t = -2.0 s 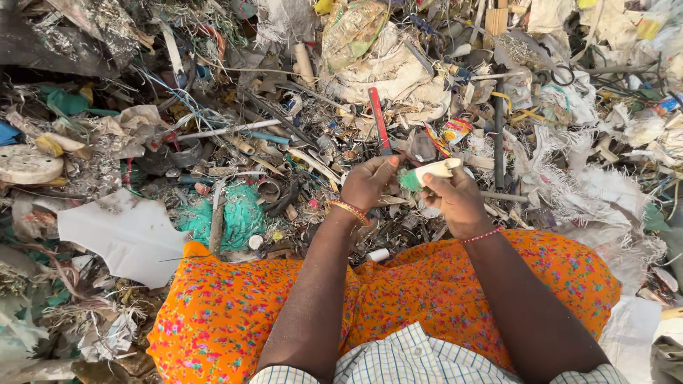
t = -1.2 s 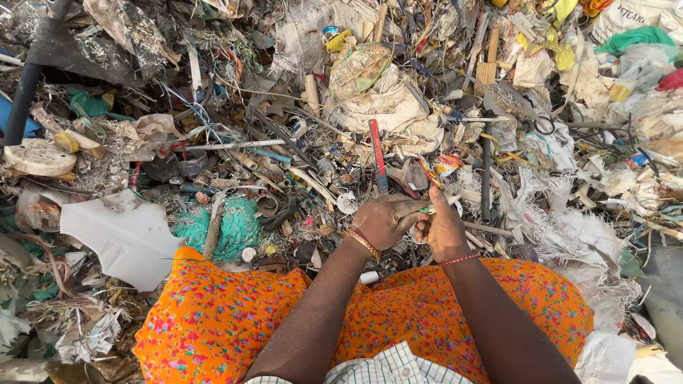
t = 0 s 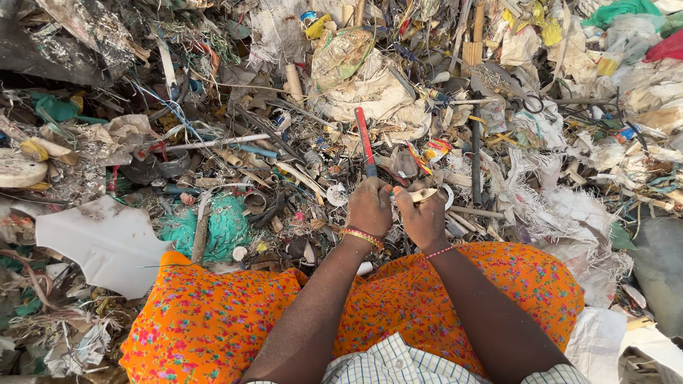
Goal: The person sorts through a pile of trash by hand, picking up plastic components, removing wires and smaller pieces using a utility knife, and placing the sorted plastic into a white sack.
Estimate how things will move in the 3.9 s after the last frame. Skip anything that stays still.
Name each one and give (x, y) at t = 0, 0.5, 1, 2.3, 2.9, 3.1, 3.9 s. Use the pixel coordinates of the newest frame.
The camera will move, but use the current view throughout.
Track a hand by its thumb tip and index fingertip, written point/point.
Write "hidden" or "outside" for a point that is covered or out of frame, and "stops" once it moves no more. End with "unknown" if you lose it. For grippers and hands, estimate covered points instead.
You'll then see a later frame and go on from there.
white plastic pipe fitting: (420, 195) (426, 191) (420, 190) (419, 199) (420, 200) (418, 195) (406, 218)
small wad of green twine: hidden (399, 190) hidden hidden (406, 231) (403, 225) (391, 196)
left hand: (388, 187)/(385, 189) (396, 187)/(391, 186) (408, 219)/(391, 217) (416, 230)/(417, 242) (403, 222)/(400, 238) (403, 211)/(393, 227) (393, 203)/(402, 187)
right hand: (398, 189)/(405, 200) (406, 189)/(408, 195) (398, 197)/(409, 206) (410, 212)/(406, 226) (411, 209)/(404, 224) (407, 198)/(400, 211) (407, 202)/(379, 222)

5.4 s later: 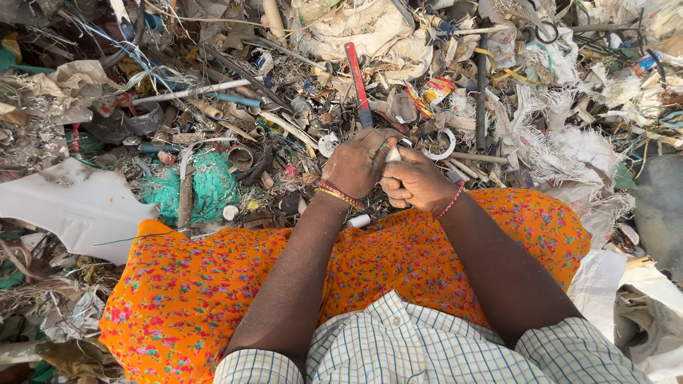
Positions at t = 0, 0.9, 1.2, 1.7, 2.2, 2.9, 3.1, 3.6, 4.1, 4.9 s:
white plastic pipe fitting: (393, 156) (383, 156) (383, 158) (405, 147) (402, 153) (407, 164) (403, 143) (406, 156) (397, 166) (389, 159)
small wad of green twine: hidden hidden hidden (396, 139) (394, 153) (399, 145) (397, 131) (394, 134) (387, 152) hidden
left hand: (392, 145)/(395, 134) (382, 129)/(377, 132) (379, 129)/(378, 137) (382, 132)/(382, 140) (380, 147)/(395, 168) (397, 157)/(403, 169) (401, 144)/(400, 156) (402, 156)/(380, 146) (384, 163)/(396, 130) (376, 159)/(389, 135)
right hand: (386, 169)/(388, 166) (376, 168)/(373, 170) (373, 168)/(372, 170) (403, 151)/(397, 127) (400, 165)/(389, 141) (414, 151)/(397, 141) (414, 133)/(399, 150) (412, 129)/(398, 151) (399, 142)/(388, 173) (384, 167)/(377, 169)

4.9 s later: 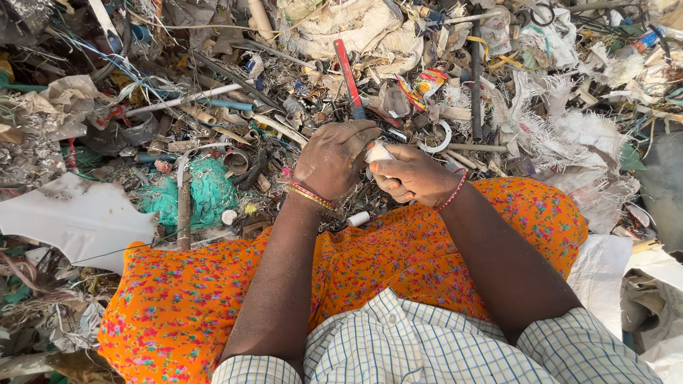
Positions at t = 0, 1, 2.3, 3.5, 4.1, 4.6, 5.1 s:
white plastic pipe fitting: (379, 155) (381, 145) (402, 160) (353, 159) (367, 141) (369, 134) (368, 125)
small wad of green twine: hidden (378, 114) (403, 138) (385, 154) hidden hidden hidden
left hand: (366, 155)/(377, 130) (359, 122)/(379, 135) (401, 177)/(399, 151) (345, 174)/(342, 159) (365, 151)/(362, 137) (368, 149)/(362, 137) (366, 140)/(360, 120)
right hand: (374, 163)/(368, 165) (385, 138)/(365, 148) (415, 121)/(398, 134) (381, 159)/(382, 147) (383, 142)/(373, 131) (382, 139)/(374, 131) (380, 136)/(382, 129)

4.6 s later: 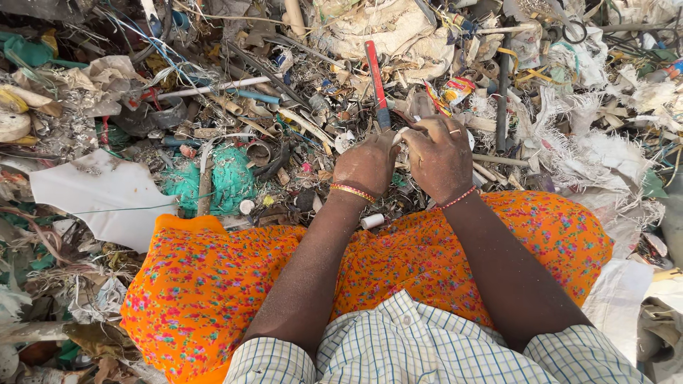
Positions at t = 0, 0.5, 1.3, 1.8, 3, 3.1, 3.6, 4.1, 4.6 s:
white plastic pipe fitting: (398, 137) (398, 128) (409, 124) (409, 129) (365, 126) (361, 121) (377, 121) (371, 118) (355, 102)
dirty brown pipe piece: (386, 164) (386, 164) (386, 164) (386, 164) (386, 164) (385, 157) (407, 115) (385, 125) (330, 120)
left hand: (396, 152)/(390, 139) (394, 143)/(390, 123) (386, 148)/(400, 110) (404, 140)/(405, 124) (363, 132)/(362, 105) (360, 131)/(344, 103) (372, 126)/(370, 112) (383, 132)/(366, 103) (363, 116)/(364, 121)
right hand: (411, 143)/(404, 135) (409, 140)/(411, 133) (418, 136)/(413, 136) (423, 140)/(421, 140) (401, 181)/(400, 178) (398, 167)/(398, 163) (422, 129)/(409, 116) (404, 137)/(394, 124) (419, 135)/(416, 134)

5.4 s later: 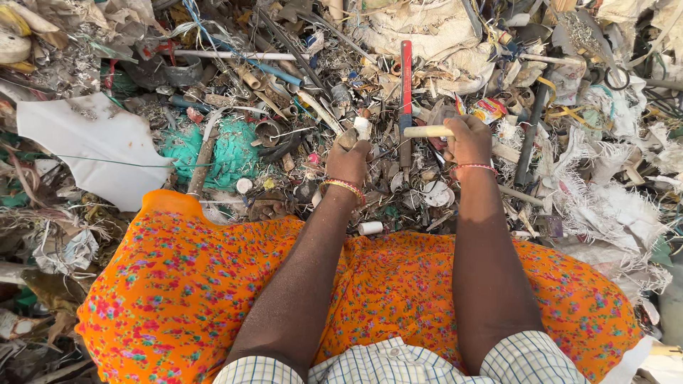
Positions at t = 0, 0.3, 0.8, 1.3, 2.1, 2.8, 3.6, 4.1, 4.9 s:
white plastic pipe fitting: (362, 129) (343, 122) (372, 147) (320, 116) (267, 121) (284, 142) (305, 135) (284, 138) (299, 135)
dirty brown pipe piece: (347, 140) (327, 131) (359, 144) (309, 133) (262, 140) (274, 159) (299, 154) (282, 156) (294, 157)
cream plastic pipe piece: (429, 131) (371, 151) (379, 145) (314, 115) (276, 120) (291, 153) (311, 132) (309, 131) (306, 129)
white plastic pipe length: hidden hidden hidden hidden (339, 184) (339, 162) (323, 148) (304, 154) (318, 158)
thin grey-brown plastic piece: hidden hidden hidden hidden hidden hidden hidden (350, 167) (337, 157)
left hand: (366, 143)/(360, 142) (344, 140)/(343, 136) (363, 162)/(364, 160) (322, 139)/(326, 133) (282, 139)/(283, 137) (296, 157)/(300, 158) (316, 143)/(322, 148) (307, 148)/(306, 147) (317, 156)/(319, 147)
right hand: (445, 119)/(446, 125) (380, 124)/(383, 130) (368, 116)/(364, 128) (394, 173)/(395, 176) (373, 177)/(361, 166) (356, 181)/(350, 173) (323, 138)/(325, 129) (365, 172)/(368, 166) (332, 142)/(333, 146)

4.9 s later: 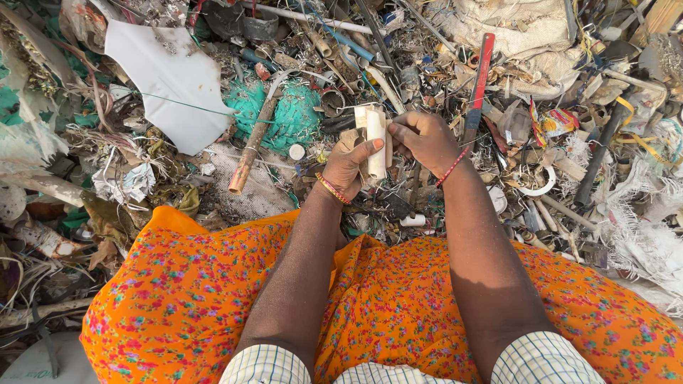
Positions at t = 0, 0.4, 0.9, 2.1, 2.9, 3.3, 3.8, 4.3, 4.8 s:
white plastic pipe fitting: (361, 116) (329, 120) (330, 123) (342, 119) (337, 116) (344, 119) (330, 127) stops
dirty brown pipe piece: (349, 139) (327, 140) (328, 140) (340, 136) (334, 131) (341, 135) (329, 141) (332, 146) (332, 146)
white plastic pipe length: (377, 144) (352, 137) (353, 138) (364, 134) (358, 130) (364, 135) (353, 140) stops
thin grey-brown plastic piece: (388, 144) (362, 136) hidden (372, 131) (350, 163) (353, 169) hidden hidden hidden
grey pipe piece: hidden hidden hidden (391, 170) (459, 111) hidden hidden hidden hidden
short white plastic tube: (413, 221) (413, 221) (413, 221) (413, 221) (413, 221) (413, 221) (408, 226) (399, 208) (396, 198)
left hand: (377, 142)/(378, 132) (356, 135)/(352, 126) (359, 134)/(354, 130) (369, 131)/(365, 124) (363, 123)/(356, 117) (369, 130)/(361, 123) (358, 132)/(348, 124) (361, 136)/(352, 129) (360, 138)/(349, 130)
right hand: (393, 129)/(391, 133) (400, 168)/(391, 155) (411, 152)/(404, 148) (393, 163)/(391, 159) (511, 108)/(505, 106) (593, 116)/(580, 112) (403, 228)/(427, 233) (399, 196)/(411, 214) (438, 157)/(435, 141)

